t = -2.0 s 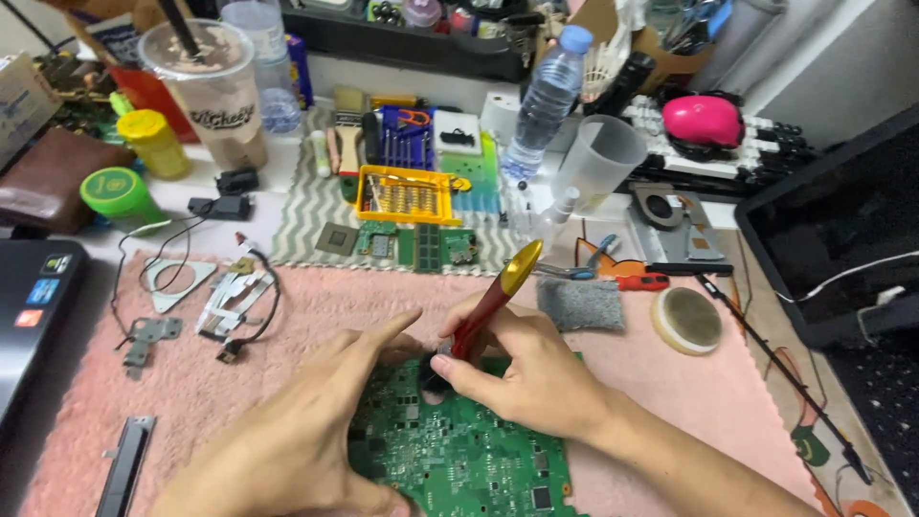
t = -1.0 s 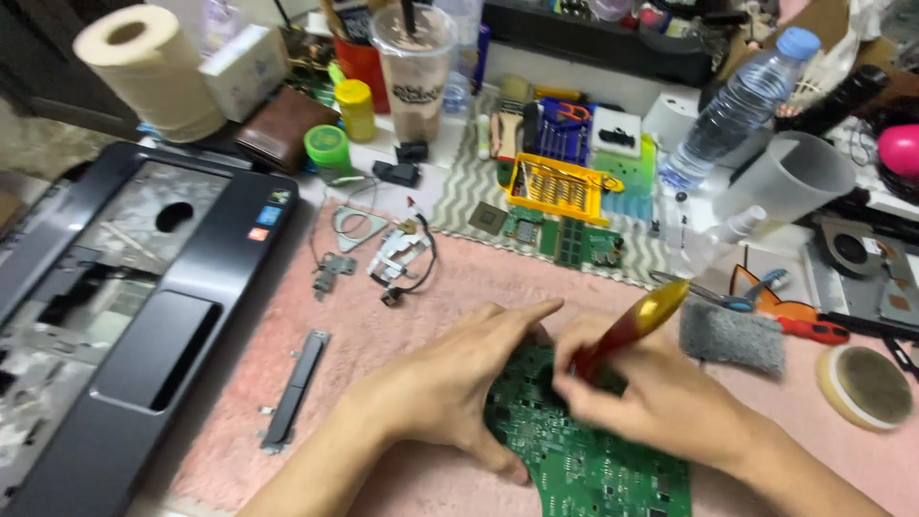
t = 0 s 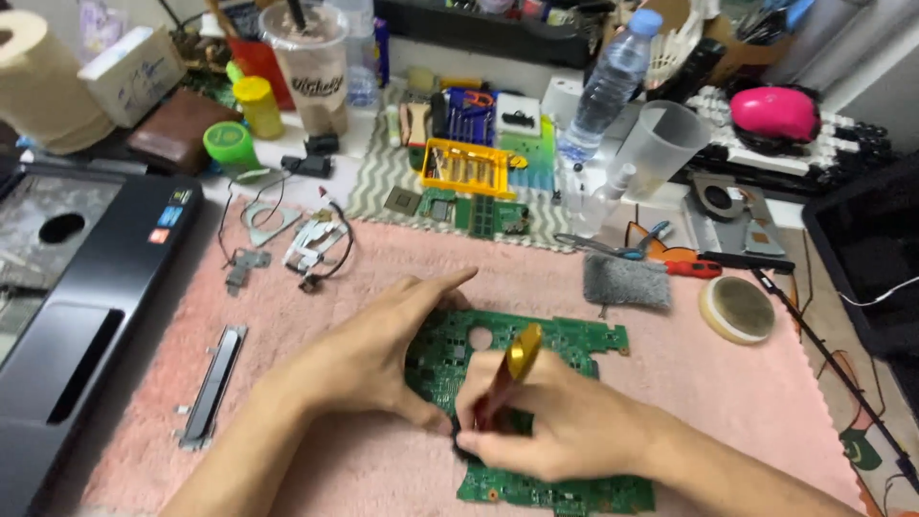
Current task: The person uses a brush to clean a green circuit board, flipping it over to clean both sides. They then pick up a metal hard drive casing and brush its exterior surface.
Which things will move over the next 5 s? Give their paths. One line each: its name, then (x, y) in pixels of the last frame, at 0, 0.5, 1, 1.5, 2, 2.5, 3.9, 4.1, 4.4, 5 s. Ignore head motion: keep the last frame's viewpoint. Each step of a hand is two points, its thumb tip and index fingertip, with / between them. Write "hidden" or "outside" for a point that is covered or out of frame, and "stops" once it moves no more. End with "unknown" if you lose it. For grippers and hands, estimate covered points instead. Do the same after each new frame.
red and gold handled brush: (501, 388) (491, 386) (520, 365) (532, 326) (549, 298) (545, 336) (538, 393) (549, 378) (540, 442) (538, 434)
large green circuit board: (528, 402) (516, 404) (506, 411) (511, 407) (508, 401) (507, 407) (498, 393) (499, 385) (495, 383) (493, 377)
right hand: (455, 442)/(468, 436) (447, 433)/(458, 433) (471, 413)/(477, 421) (481, 361)/(488, 366) (501, 342)/(508, 344) (490, 395)/(494, 395) (465, 442)/(468, 446) (483, 430)/(482, 402) (473, 471)/(466, 448) (473, 463)/(471, 474)

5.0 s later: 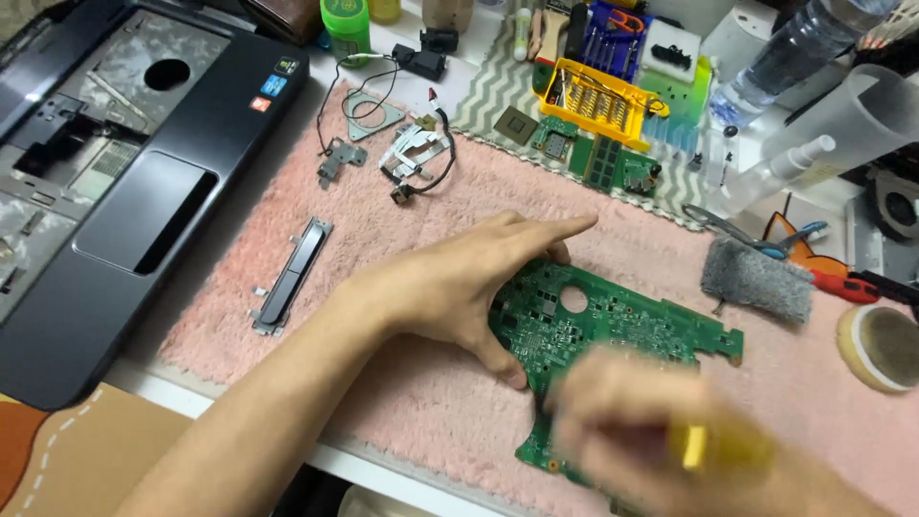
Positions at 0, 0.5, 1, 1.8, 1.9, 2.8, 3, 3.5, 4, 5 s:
red and gold handled brush: (661, 438) (692, 300) (642, 467) (732, 244) (752, 254) (756, 245) (645, 330) (699, 243) (600, 399) (609, 417)
large green circuit board: (596, 352) (597, 379) (595, 365) (613, 364) (621, 366) (594, 355) (586, 361) (577, 366) (582, 363) (574, 367)
left hand: (518, 390)/(590, 219) (518, 393)/(590, 217) (520, 397)/(591, 224) (530, 394)/(595, 220) (533, 413)/(606, 221) (508, 456)/(615, 252) (508, 462)/(606, 248) (491, 471)/(596, 251) (484, 461)/(595, 280) (482, 463)/(578, 279)
right hand: (573, 445)/(563, 454) (601, 327)/(615, 309) (588, 489)/(580, 489) (638, 274)/(644, 264) (645, 287)/(657, 270) (656, 282)/(654, 257) (587, 373)/(584, 361) (629, 281)/(639, 262) (544, 442)/(559, 434) (543, 444)/(550, 426)

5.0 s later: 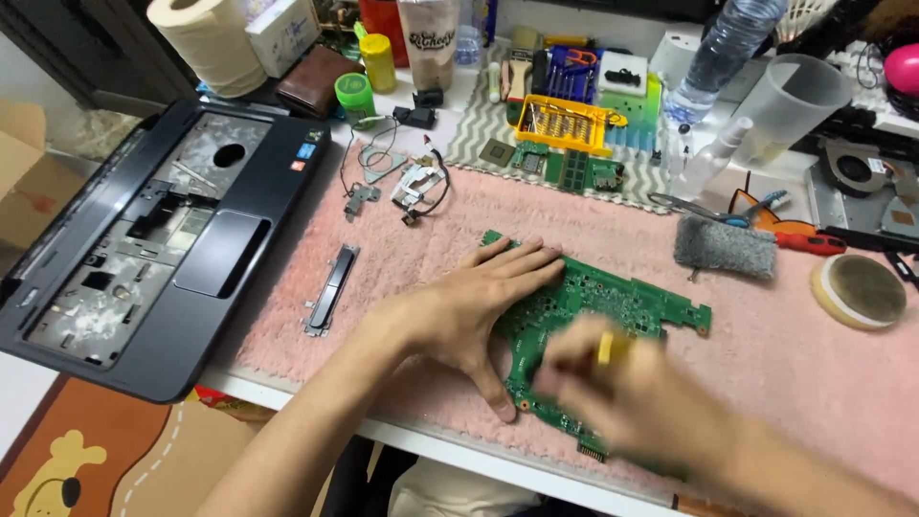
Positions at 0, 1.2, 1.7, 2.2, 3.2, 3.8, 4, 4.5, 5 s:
red and gold handled brush: (592, 359) (644, 372) (640, 447) (688, 228) (678, 321) (656, 277) (739, 191) (795, 234) (823, 247)
large green circuit board: (567, 333) (567, 332) (566, 330) (566, 335) (564, 331) (562, 331) (567, 331) (577, 331) (545, 311)
left hand: (501, 422)/(562, 262) (507, 435)/(559, 239) (506, 434)/(557, 241) (508, 432)/(557, 242) (506, 442)/(556, 249) (502, 439)/(558, 246) (503, 433)/(565, 242) (538, 440)/(636, 271) (519, 415)/(593, 269)
right hand: (542, 388)/(546, 373) (588, 393)/(587, 391) (579, 441)/(583, 447) (631, 272)/(637, 262) (591, 353)/(600, 365) (595, 320)/(599, 332) (647, 244)/(655, 225) (705, 264)/(712, 252) (722, 269)/(732, 254)

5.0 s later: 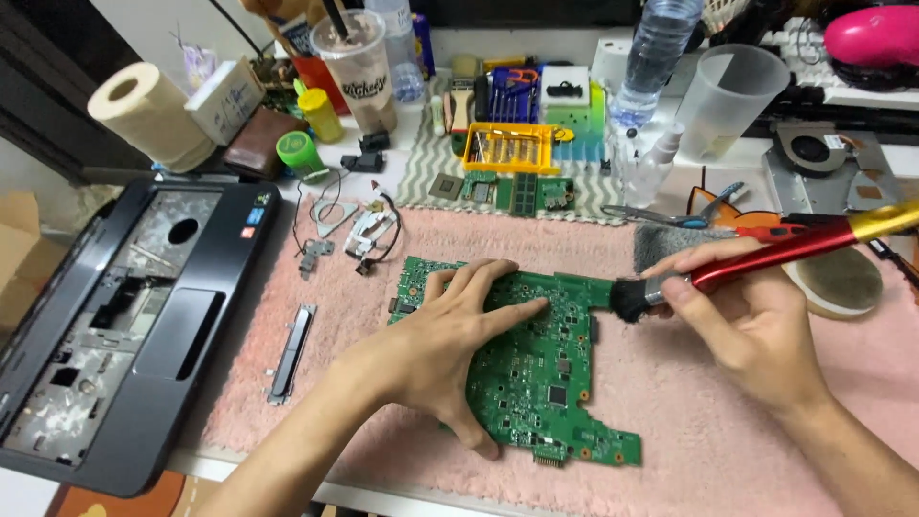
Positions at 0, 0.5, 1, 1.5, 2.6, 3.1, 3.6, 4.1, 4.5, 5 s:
red and gold handled brush: (768, 254) (597, 461) (623, 444) (644, 347) (636, 268) (657, 261) (648, 257) (605, 317) (619, 426) (835, 439)
left hand: (487, 467)/(547, 300) (506, 463)/(523, 290) (506, 465)/(523, 293) (510, 465)/(522, 290) (515, 468)/(525, 276) (517, 468)/(527, 272) (515, 471)/(525, 274) (512, 464)/(524, 274) (507, 466)/(522, 279) (507, 472)/(522, 277)
right hand: (673, 287)/(681, 270) (552, 499)/(558, 480) (556, 462)/(552, 454) (561, 368)/(568, 360) (588, 295)/(591, 295) (614, 304)/(627, 307) (627, 297)/(632, 291) (555, 352)/(567, 350) (561, 453)/(556, 443) (693, 442)/(704, 449)

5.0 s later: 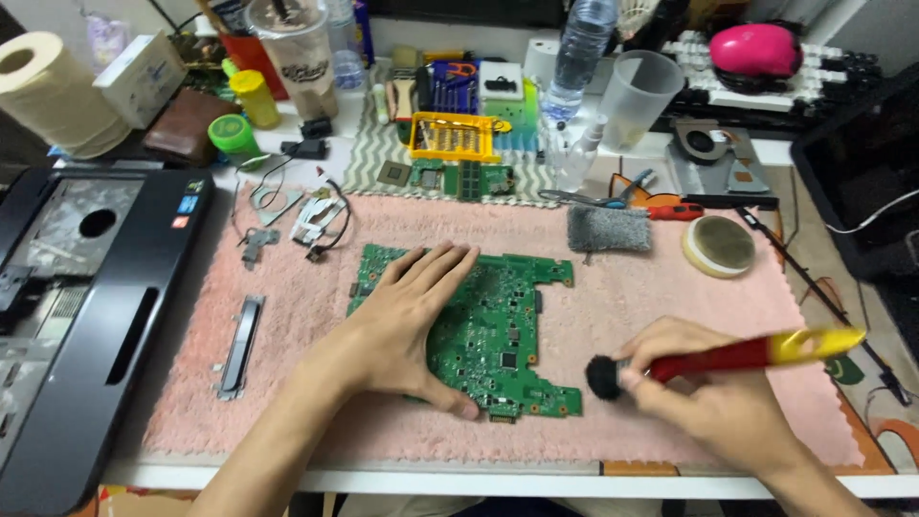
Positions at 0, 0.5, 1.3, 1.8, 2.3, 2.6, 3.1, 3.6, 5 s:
red and gold handled brush: (725, 358) (741, 314) (741, 339) (619, 333) (561, 374) (697, 289) (673, 303) (579, 304) (583, 291)
large green circuit board: (452, 327) (467, 310) (481, 226) (449, 321) (442, 319) (436, 315) (400, 194) (223, 165) (477, 305)
left hand: (471, 424)/(476, 248) (476, 429)/(514, 243) (514, 342)/(522, 188) (465, 439)/(504, 277) (475, 428)/(495, 283) (474, 432)/(490, 273) (341, 217)/(419, 169) (60, 156)/(200, 144) (191, 282)/(211, 240)
right hand: (624, 377)/(633, 382) (708, 310)/(702, 312) (737, 324)/(733, 316) (548, 320)/(556, 301) (525, 381)/(535, 378) (622, 275)/(620, 269) (649, 297)/(633, 322) (540, 315)/(520, 314) (542, 322)/(546, 297)

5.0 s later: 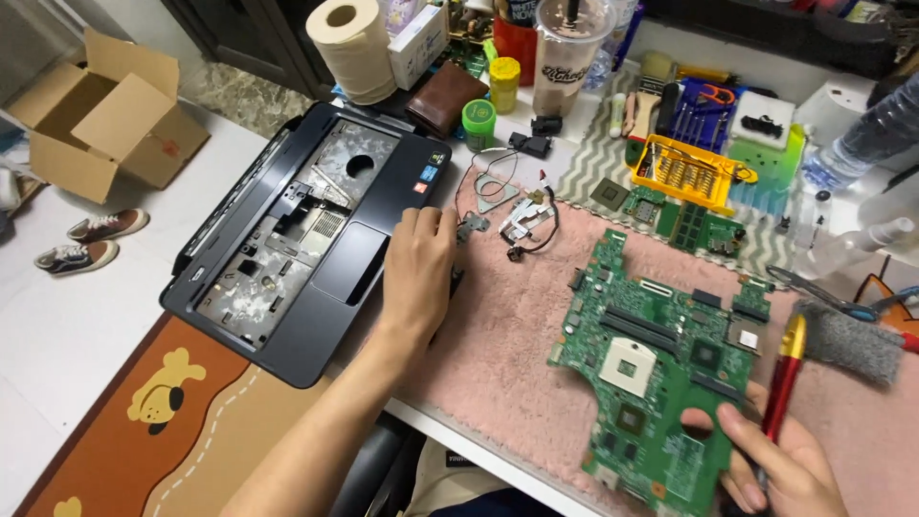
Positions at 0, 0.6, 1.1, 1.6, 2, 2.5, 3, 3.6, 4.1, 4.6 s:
red and gold handled brush: (780, 395) (715, 377) (725, 378) (766, 395) (744, 418) (746, 442) (746, 442) (743, 441) (733, 356) (715, 327)
large green circuit board: (661, 366) (615, 339) (607, 333) (614, 302) stops
metal drive casing with cooling fan: outside outside outside outside outside outside outside outside outside (775, 461)
left hand: (416, 245)/(443, 216) (498, 380)/(454, 260) (512, 339)/(484, 251) (497, 306)/(493, 264) (516, 279)/(521, 269) (679, 372)/(685, 361) (690, 391)/(694, 402) (713, 438)/(714, 411) (667, 352)/(684, 340) (670, 347)/(658, 331)
right hand: (726, 412)/(736, 386) (666, 371)/(659, 339) (689, 377)/(689, 335) (774, 415)/(777, 384) (776, 437)/(772, 401) outside outside outside outside (765, 495)/(786, 446)

